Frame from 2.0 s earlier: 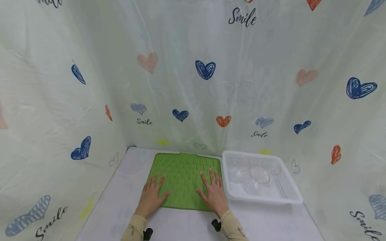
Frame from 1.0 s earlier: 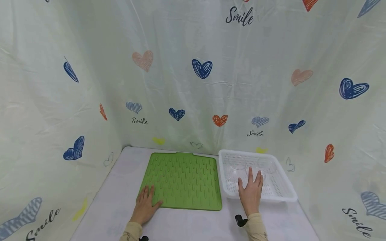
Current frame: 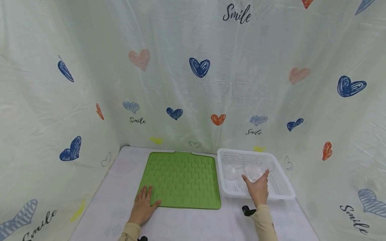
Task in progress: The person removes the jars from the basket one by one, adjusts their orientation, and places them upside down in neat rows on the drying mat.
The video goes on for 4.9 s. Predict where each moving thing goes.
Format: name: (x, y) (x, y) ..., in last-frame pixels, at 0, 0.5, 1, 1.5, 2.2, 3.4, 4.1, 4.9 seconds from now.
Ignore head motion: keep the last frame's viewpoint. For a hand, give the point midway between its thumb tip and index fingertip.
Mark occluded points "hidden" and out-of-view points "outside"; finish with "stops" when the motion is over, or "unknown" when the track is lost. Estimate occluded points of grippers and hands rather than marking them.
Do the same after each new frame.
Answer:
clear plastic jar: (251, 176) (251, 176) (252, 177) (253, 176) (254, 173) (243, 166) (226, 167) (210, 171)
right hand: (256, 174) (255, 176) (253, 177) (254, 176) (256, 170) (242, 162) (224, 168) (211, 173)

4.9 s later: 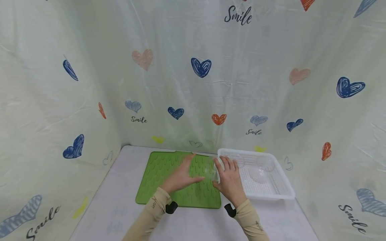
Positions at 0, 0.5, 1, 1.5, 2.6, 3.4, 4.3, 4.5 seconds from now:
clear plastic jar: (211, 169) (209, 174) (207, 174) (205, 170) (204, 168) (198, 167) (171, 162) (166, 161)
left hand: (198, 166) (209, 172) (208, 173) (201, 168) (197, 167) (172, 182) (150, 204) (149, 204)
right hand: (212, 172) (208, 177) (206, 177) (207, 174) (217, 167) (206, 166) (173, 162) (167, 160)

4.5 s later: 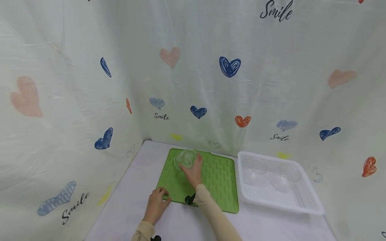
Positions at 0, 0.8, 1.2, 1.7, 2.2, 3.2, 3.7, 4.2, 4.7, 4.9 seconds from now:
right hand: (187, 159) (184, 155) (183, 160) (188, 164) (203, 168) (262, 174) (260, 174) (257, 171) stops

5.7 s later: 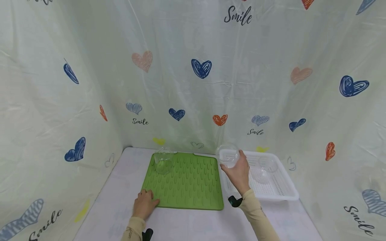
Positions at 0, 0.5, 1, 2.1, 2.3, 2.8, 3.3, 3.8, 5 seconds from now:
clear plastic jar: (229, 159) (218, 161) (211, 167) (202, 170) (201, 169) (203, 169) (203, 169) (204, 170) (196, 161)
left hand: (153, 202) (166, 177) (192, 170) (195, 170) (193, 169) (192, 169) (191, 169) (189, 170) (155, 201)
right hand: (229, 158) (220, 159) (210, 166) (203, 172) (213, 159) (219, 168) (216, 169) (216, 166) (200, 154)

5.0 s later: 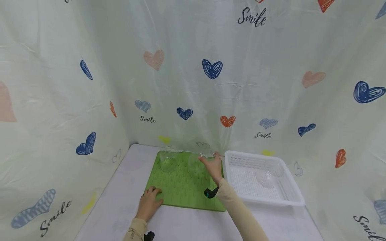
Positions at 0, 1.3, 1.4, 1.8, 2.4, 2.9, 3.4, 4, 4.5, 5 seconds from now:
clear plastic jar: (201, 161) (189, 161) stops
right hand: (206, 155) (191, 157) (192, 158) (194, 159) (218, 159) (248, 166) (273, 174) stops

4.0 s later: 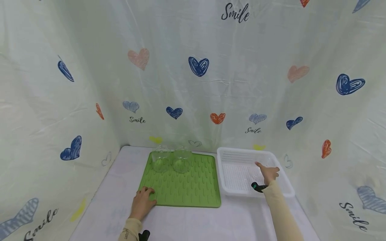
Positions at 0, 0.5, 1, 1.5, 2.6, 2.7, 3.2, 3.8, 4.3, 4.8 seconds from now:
clear plastic jar: (263, 167) (263, 167) (263, 168) (262, 166) (237, 157) (234, 157) (215, 167) (208, 172) (206, 173) (203, 171)
left hand: (152, 200) (152, 200) (152, 200) (152, 200) (168, 178) (174, 173) (196, 170) (200, 172) (200, 172) (195, 170)
right hand: (268, 167) (265, 169) (266, 169) (266, 165) (238, 156) (234, 157) (217, 167) (207, 176) (204, 177) (221, 156)

